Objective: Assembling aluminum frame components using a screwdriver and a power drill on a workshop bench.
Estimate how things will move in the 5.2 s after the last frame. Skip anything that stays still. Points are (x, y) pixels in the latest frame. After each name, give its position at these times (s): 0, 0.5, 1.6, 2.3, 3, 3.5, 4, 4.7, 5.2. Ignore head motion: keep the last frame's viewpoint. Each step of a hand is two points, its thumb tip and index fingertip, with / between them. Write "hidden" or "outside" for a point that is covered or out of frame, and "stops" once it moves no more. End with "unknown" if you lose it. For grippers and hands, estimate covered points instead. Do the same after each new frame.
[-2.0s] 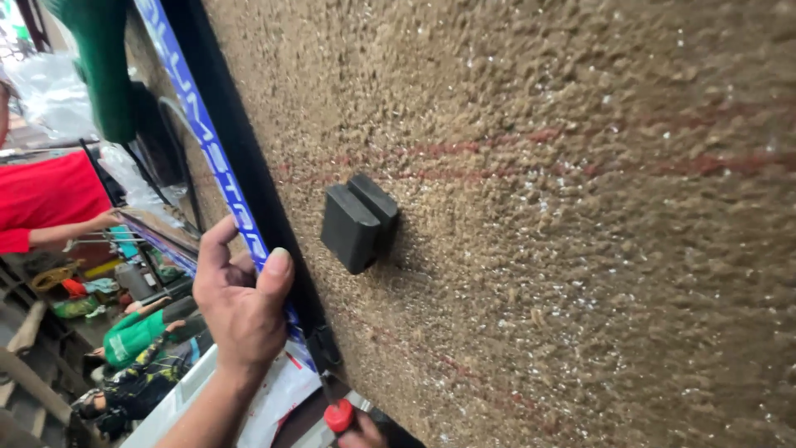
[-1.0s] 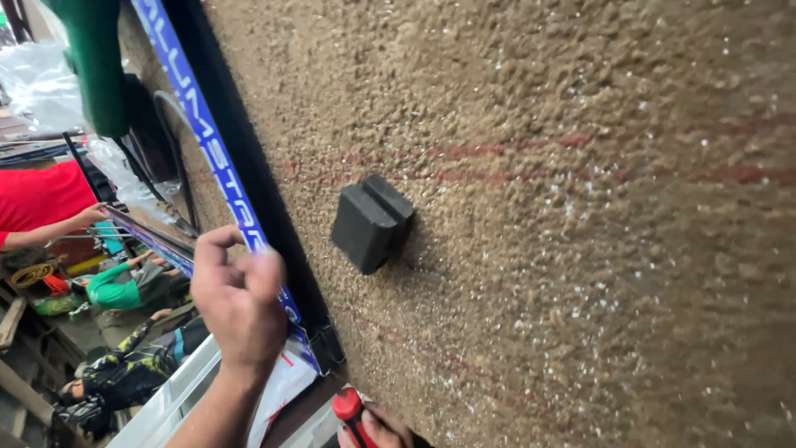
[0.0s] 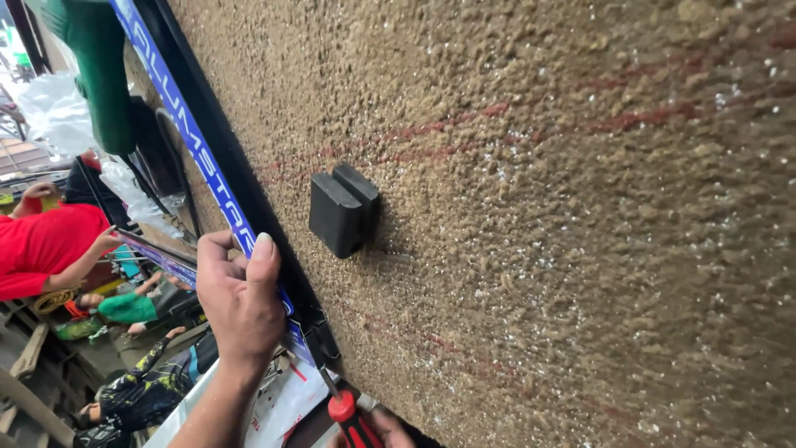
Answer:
red and black screwdriver: (342, 407) (333, 400) (353, 371) (368, 363) (337, 386) (342, 397) (578, 394) (287, 218) (287, 218)
narrower blue-wrapped aluminum profile: (187, 112) (194, 113) (194, 161) (183, 140) (203, 120) (201, 126) (224, 116) (158, 59) (151, 52)
long wider blue-wrapped aluminum profile: (172, 264) (172, 264) (172, 264) (172, 264) (172, 264) (172, 264) (172, 264) (235, 266) (225, 266)
left hand: (262, 240)/(252, 245) (275, 238)/(253, 238) (269, 236)/(252, 229) (270, 242)/(254, 225) (277, 224)/(250, 241) (261, 224)/(247, 231) (285, 201)/(256, 210) (302, 316)/(254, 268) (309, 324)/(262, 271)
right hand: (378, 411)/(345, 408) (332, 435)/(363, 420) (364, 423)/(347, 438) (334, 416)/(367, 410) (334, 442)/(344, 392) outside/(358, 399) (529, 395)/(551, 417) (218, 203)/(246, 135) (193, 183)/(228, 119)

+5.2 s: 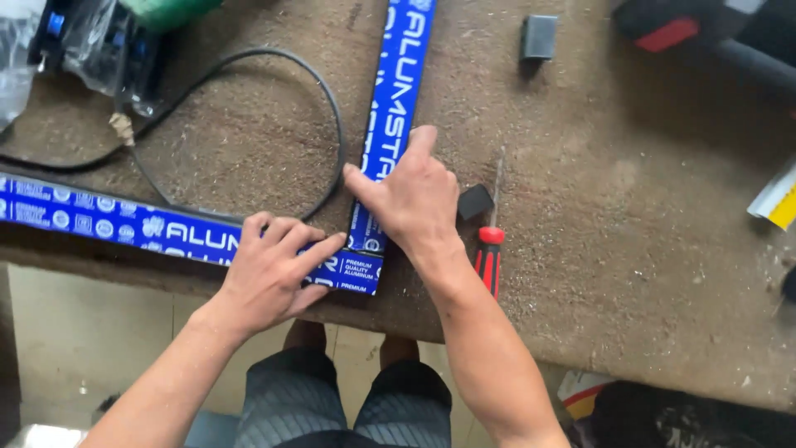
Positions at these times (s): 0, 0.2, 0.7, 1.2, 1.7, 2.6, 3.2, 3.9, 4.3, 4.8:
narrower blue-wrapped aluminum profile: (399, 87) (397, 74) (395, 110) (393, 178) (390, 173) (389, 147) (390, 125) (393, 120) (389, 118) (370, 143)
long wider blue-wrapped aluminum profile: (124, 224) (124, 243) (126, 228) (152, 235) (151, 230) (140, 230) (138, 226) (148, 224) (129, 221) (115, 220)
left hand: (323, 293)/(338, 242) (328, 302)/(337, 254) (333, 288)/(332, 240) (332, 289)/(334, 234) (330, 289)/(334, 233) (330, 292)/(334, 233) (330, 290)/(333, 231) (326, 281)/(343, 226) stops
right hand: (352, 164)/(410, 145) (356, 139)/(419, 120) (349, 160)/(398, 158) (386, 131)/(407, 151) (382, 132)/(405, 151) (378, 133)/(400, 150) (377, 135)/(399, 151) (367, 140)/(400, 155) (365, 152)/(398, 168) (436, 290)/(485, 281)

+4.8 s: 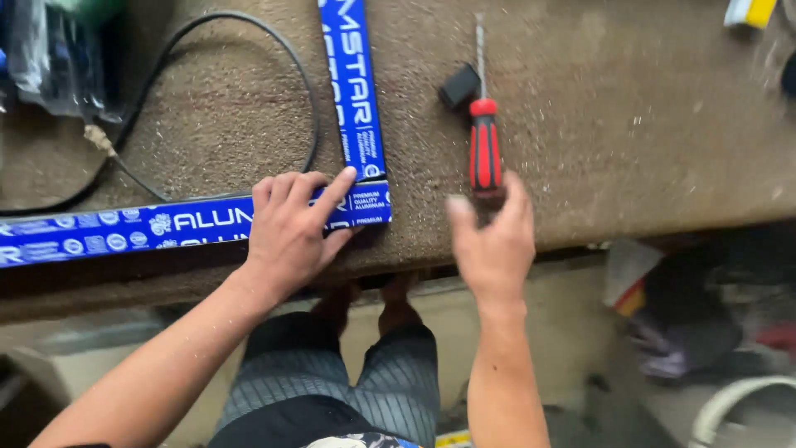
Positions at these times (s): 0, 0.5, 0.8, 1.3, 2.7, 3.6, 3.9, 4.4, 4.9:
red and black screwdriver: (483, 111) (455, 311) (383, 317) (366, 293) (358, 303) (337, 304) (335, 295) (346, 289) (356, 290)
narrower blue-wrapped aluminum profile: (351, 75) (351, 75) (339, 18) (338, 30) outside outside outside outside outside
long wider blue-wrapped aluminum profile: (137, 229) (201, 223) stops
left hand: (346, 233)/(351, 172) (365, 221)/(356, 173) (400, 157)/(388, 147) (388, 169)/(377, 151) (419, 146)/(390, 139) (414, 155)/(391, 152) (413, 149)/(394, 145) (417, 145)/(399, 144) (398, 145)/(394, 143)
right hand: (458, 197)/(501, 171) (451, 346)/(468, 325) (382, 349)/(398, 333) (355, 328)/(381, 317) (366, 335)/(377, 329) (361, 337)/(351, 320) (350, 340)/(356, 325) (358, 334)/(366, 318) (345, 313)/(373, 307)

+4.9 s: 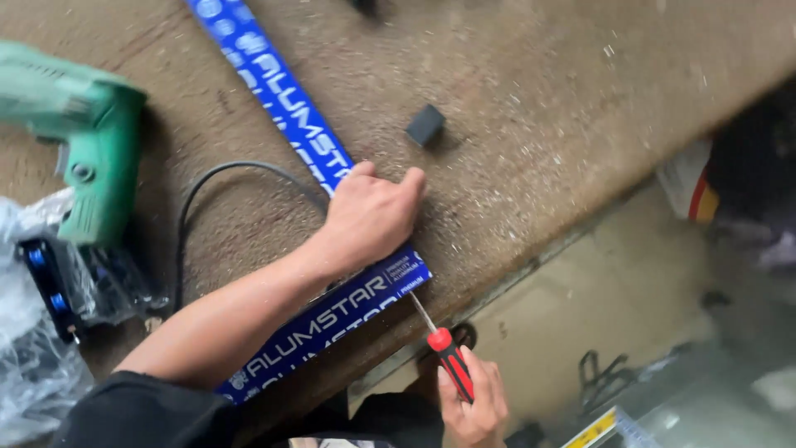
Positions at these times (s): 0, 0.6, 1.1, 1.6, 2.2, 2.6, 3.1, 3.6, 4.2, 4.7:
red and black screwdriver: (440, 341) (512, 355) (543, 122) stops
narrower blue-wrapped aluminum profile: (267, 75) (240, 57) (197, 21) outside outside outside outside outside outside outside
long wider blue-wrapped aluminum profile: (280, 355) (280, 355) (132, 443) outside outside outside outside outside outside outside
left hand: (411, 198)/(407, 197) (380, 184)/(387, 171) (392, 304)/(355, 267) (409, 326)/(363, 287) (413, 321)/(367, 275) (435, 309)/(376, 276) (426, 308)/(376, 273) (423, 313)/(376, 279) stops
right hand: (445, 372)/(467, 353) (515, 382)/(508, 371) (365, 230)/(402, 194) (373, 280)/(379, 261) (321, 226)/(353, 197) (340, 243)/(360, 198) (342, 223)/(358, 190) (319, 248)/(352, 220) (351, 226)/(379, 200) (356, 228)/(377, 196)

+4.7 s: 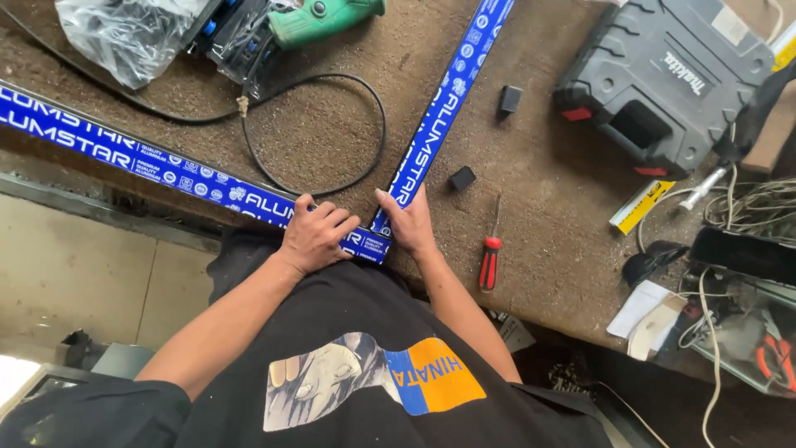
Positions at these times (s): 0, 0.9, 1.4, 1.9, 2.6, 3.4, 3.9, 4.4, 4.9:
narrower blue-wrapped aluminum profile: (460, 75) (451, 79) (475, 96) (485, 84) (485, 62) (495, 34) (447, 59) (447, 73) (426, 112)
long wider blue-wrapped aluminum profile: (124, 152) (128, 151) (137, 156) (126, 154) (127, 152) outside (72, 117) (136, 125) (236, 183)
left hand: (349, 258)/(354, 221) (345, 256)/(355, 220) (352, 258)/(351, 219) (345, 259)/(356, 219) (341, 253)/(355, 217) (354, 251)/(364, 217) (356, 251)/(360, 217) (355, 238)/(366, 193) (374, 198)/(395, 200)
right hand: (380, 192)/(402, 191) (382, 184)/(400, 188) (390, 189)/(404, 196) (390, 197)/(403, 197) (382, 197)/(397, 195) (445, 85)/(487, 82) (426, 75)/(457, 76) (425, 96)/(467, 90) (355, 234)/(387, 246)

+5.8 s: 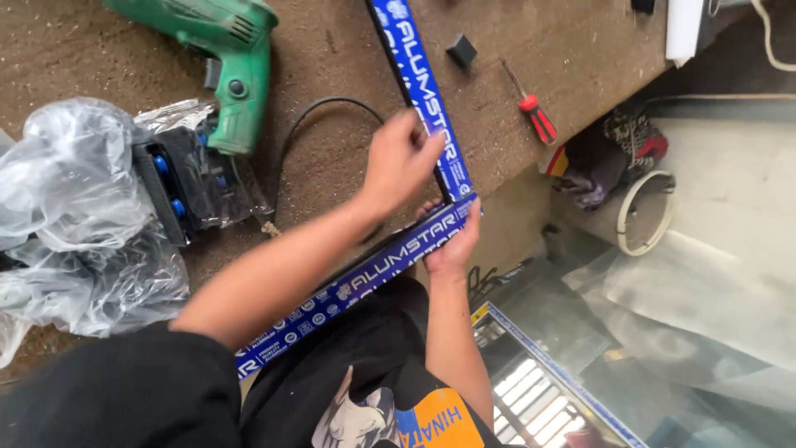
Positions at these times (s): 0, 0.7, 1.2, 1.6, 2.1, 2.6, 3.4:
red and black screwdriver: (530, 106) (530, 106) (530, 106) (530, 102) (473, 248) (447, 257) (457, 255)
narrower blue-wrapped aluminum profile: (412, 68) (418, 66) (400, 66) (372, 31) (409, 43) (429, 52) (418, 46)
long wider blue-wrapped aluminum profile: (311, 311) (381, 265) (368, 260) (375, 287) stops
left hand: (452, 137)/(431, 148) (463, 168)/(444, 180) (449, 182)/(436, 180) (431, 195)/(408, 192) (464, 157)/(456, 151) (462, 154)/(440, 152) (462, 151)/(435, 158)
right hand: (478, 199)/(446, 197) (466, 185)/(442, 178) (463, 184)/(439, 185) (525, 131)/(559, 116) (495, 267)/(490, 256) (467, 280)/(468, 268) (467, 275)/(480, 264)

